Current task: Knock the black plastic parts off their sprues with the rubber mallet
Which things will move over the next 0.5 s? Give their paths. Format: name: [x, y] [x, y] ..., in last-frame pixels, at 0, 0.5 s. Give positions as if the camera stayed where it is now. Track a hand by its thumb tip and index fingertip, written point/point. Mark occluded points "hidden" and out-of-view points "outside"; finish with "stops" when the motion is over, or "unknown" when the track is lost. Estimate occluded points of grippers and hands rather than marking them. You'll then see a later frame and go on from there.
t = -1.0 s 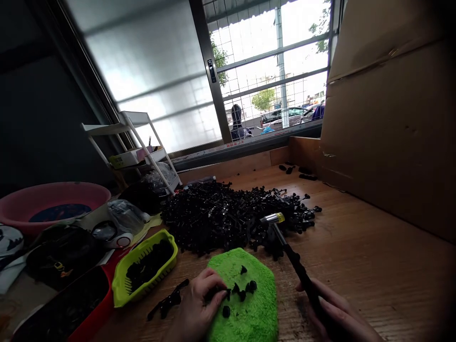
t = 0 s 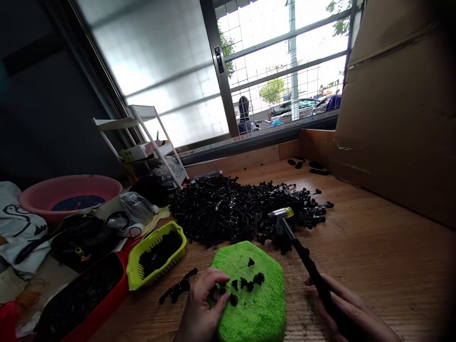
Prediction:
small black plastic part: [222, 290] [233, 278]
left hand: [227, 291]/[229, 282] [231, 267]/[232, 271]

